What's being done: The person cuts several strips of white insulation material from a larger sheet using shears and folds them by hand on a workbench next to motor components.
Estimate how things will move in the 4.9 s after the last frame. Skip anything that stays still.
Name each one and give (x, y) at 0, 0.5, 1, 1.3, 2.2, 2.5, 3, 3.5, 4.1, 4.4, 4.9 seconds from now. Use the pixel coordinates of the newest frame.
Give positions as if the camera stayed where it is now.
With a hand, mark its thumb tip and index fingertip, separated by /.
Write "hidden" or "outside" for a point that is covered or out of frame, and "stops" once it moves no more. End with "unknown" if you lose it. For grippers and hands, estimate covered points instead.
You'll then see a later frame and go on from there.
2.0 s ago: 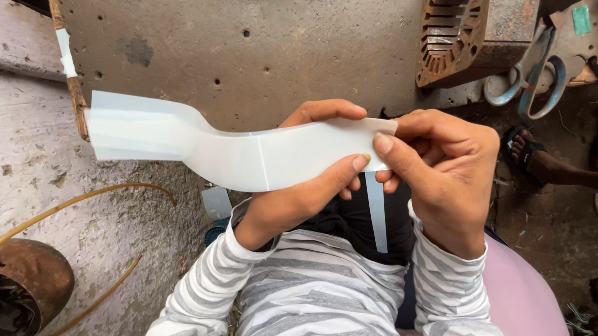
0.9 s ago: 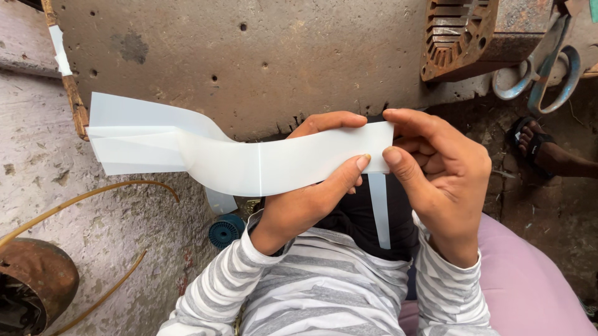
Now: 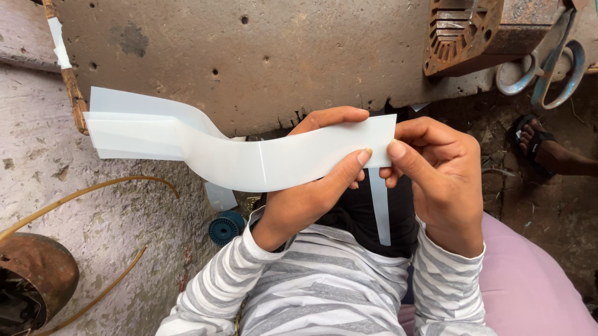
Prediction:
bunch of long white insulation strips: (245, 165) (245, 161) (243, 160) (239, 154) (239, 153) (239, 156) (239, 156) (258, 158) (267, 159) stops
metal shears with blue handles: (551, 47) (551, 47) (551, 47) (548, 45) (381, 198) (380, 197) (380, 195) (380, 196) (380, 196) (380, 197) (367, 195)
left hand: (364, 153)/(361, 113) (364, 155)/(360, 113) (362, 153)/(356, 113) (360, 147)/(354, 108) (359, 144)/(355, 109) (360, 146)/(355, 110) (359, 147)/(353, 110) (359, 147)/(353, 110) (358, 147)/(354, 112) (358, 148)/(353, 114) (340, 152)/(333, 119)
right hand: (394, 143)/(385, 133) (391, 143)/(386, 138) (524, 93)/(532, 84) (526, 88)/(547, 78) (377, 258)/(363, 241) (373, 258)/(359, 240) (368, 254)/(360, 241) (366, 253)/(361, 242) (359, 250)/(366, 247) (358, 249)/(365, 249) (349, 241)/(352, 249)

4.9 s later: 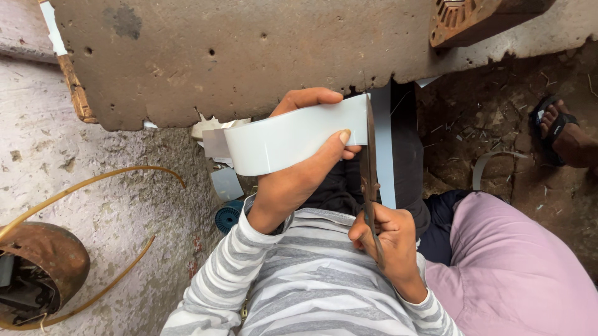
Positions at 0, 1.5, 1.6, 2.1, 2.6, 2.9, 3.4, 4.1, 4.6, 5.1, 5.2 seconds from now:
bunch of long white insulation strips: (266, 145) (276, 149) (283, 143) (292, 154) (262, 103) (215, 64) (335, 108) (426, 145) (457, 99) stops
metal shears with blue handles: (370, 179) outside outside outside stops
left hand: (342, 133)/(334, 98) (350, 146)/(347, 107) (359, 142)/(356, 101) (373, 146)/(374, 109) (147, 53)/(203, 48) outside (357, 127)/(359, 161) (355, 192)/(372, 200) (303, 140)/(316, 136) (304, 137)/(321, 138) (305, 138)/(322, 138)
right hand: (353, 227)/(356, 234) (555, 113)/(553, 115) (580, 97)/(583, 96) (402, 134)/(399, 117) (423, 117)/(426, 108) (411, 135)/(413, 128) (421, 171)/(424, 138) (523, 95)/(527, 93) outside outside/(592, 103) outside/(590, 107)

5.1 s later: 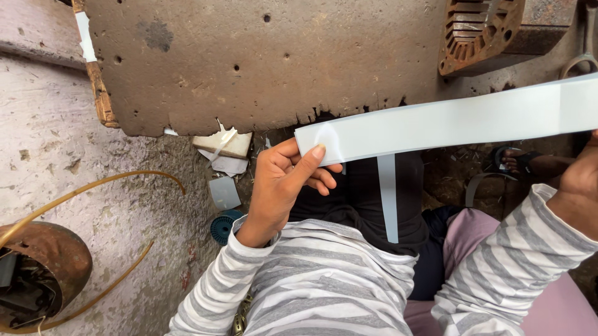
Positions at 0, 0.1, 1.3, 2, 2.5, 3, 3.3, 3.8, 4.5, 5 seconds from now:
bunch of long white insulation strips: (462, 121) (461, 123) (467, 147) (470, 149) (467, 140) (461, 109) (456, 105) (450, 113) stops
left hand: (318, 150)/(332, 152) (319, 151)/(334, 152) (329, 168)/(335, 138) (328, 173)/(346, 141) (331, 164)/(338, 133) (322, 155)/(325, 123) (320, 155)/(323, 123) (323, 162)/(326, 129) (335, 170)/(333, 139) (331, 168)/(330, 136)
right hand: (589, 124)/(579, 132) (586, 129)/(578, 136) (589, 153)/(583, 155) (581, 152)/(579, 152) (584, 144)/(581, 142) (580, 123)/(579, 120) (572, 119)/(575, 114) (440, 150)/(459, 140) (387, 159)/(386, 140) (392, 153)/(391, 142)

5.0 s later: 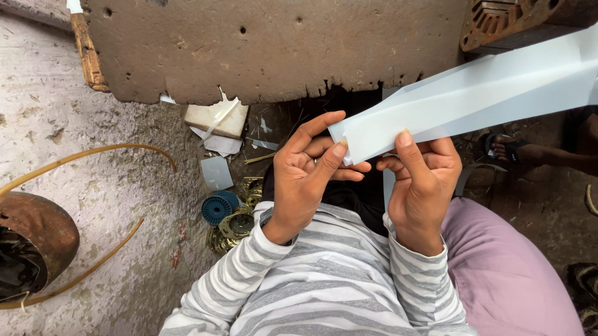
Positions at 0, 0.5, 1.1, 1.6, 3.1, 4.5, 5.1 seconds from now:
bunch of long white insulation strips: (477, 93) (473, 95) (472, 97) (475, 97) (468, 97) (392, 175) (373, 160)
left hand: (341, 145)/(341, 112) (338, 144)/(339, 115) (340, 145)/(351, 144) (340, 142)/(349, 144) (341, 148)/(352, 147) (351, 156)/(362, 150) (376, 117)/(406, 137)
right hand: (406, 133)/(405, 122) (406, 133)/(406, 121) (410, 131)/(411, 122) (424, 132)/(429, 124) (397, 128)/(410, 126) (409, 166)/(410, 168) (412, 159)/(417, 147)

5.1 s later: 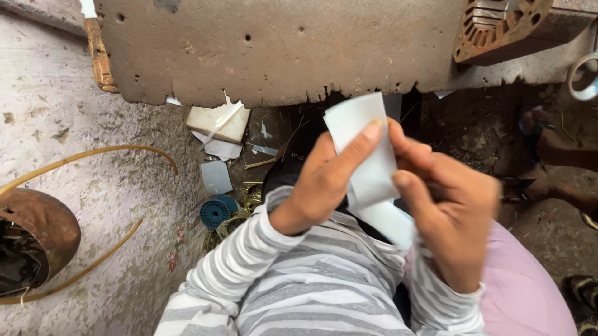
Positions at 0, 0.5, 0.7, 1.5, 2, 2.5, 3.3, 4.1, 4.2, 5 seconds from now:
bunch of long white insulation strips: (371, 168) (343, 191) (343, 189) (339, 193) (338, 194) (336, 200) (380, 139) (321, 101) (301, 83) outside
left hand: (374, 127)/(403, 146) (410, 139)/(406, 172) (395, 136)/(393, 173) (386, 150)/(393, 174) (389, 145)/(393, 171) (388, 154)/(393, 176) (380, 53)/(407, 74) (222, 3)/(258, 3) outside outside
right hand: (408, 167)/(413, 156) (417, 143)/(461, 87) (380, 127)/(402, 83) (374, 130)/(380, 104) (384, 134)/(400, 103) (380, 132)/(390, 107) (405, 184)/(389, 173) (440, 177)/(439, 166) (442, 163)/(446, 144) (485, 27)/(528, 5)

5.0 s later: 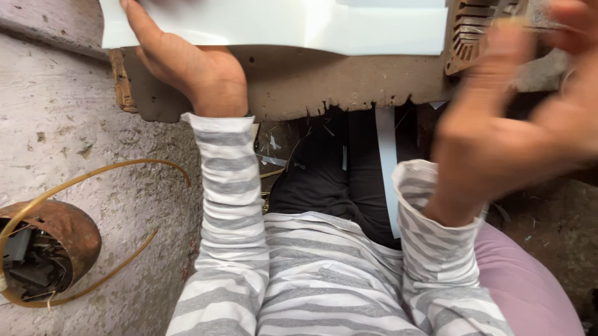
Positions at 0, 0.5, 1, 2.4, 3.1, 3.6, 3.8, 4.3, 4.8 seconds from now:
bunch of long white insulation strips: (280, 21) (294, 10) (290, 7) outside outside (310, 0) stops
large rusty motor stator: (486, 33) (509, 34) (534, 22) (518, 7) stops
worn brown workbench mat: (299, 75) (299, 75) (299, 75) (299, 75) (299, 75) (299, 75) (299, 75) (306, 84) (315, 84)
left hand: (130, 12)/outside (147, 13)/outside (164, 6)/outside outside outside (20, 75)/outside (51, 118)/(47, 104) (173, 130)/(192, 119) (195, 117)/(217, 119)
right hand: (469, 44)/(508, 24) (543, 18)/(508, 31) (538, 29)/(503, 39) outside/(561, 2) outside (236, 139)/(211, 52) (229, 115)/(183, 60) (203, 82)/(217, 74) (200, 61)/(223, 62)

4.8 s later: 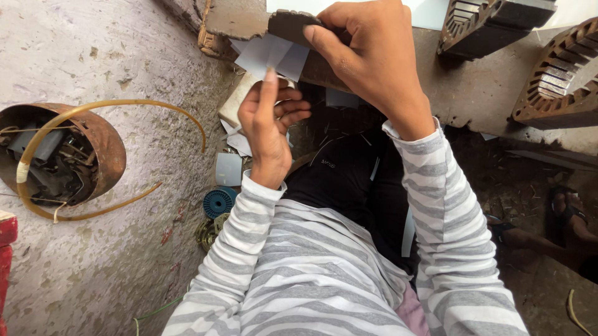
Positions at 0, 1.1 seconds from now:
left hand: (272, 76)/(285, 86) (260, 67)/(268, 79)
right hand: (309, 25)/(324, 35) (315, 39)/(321, 42)

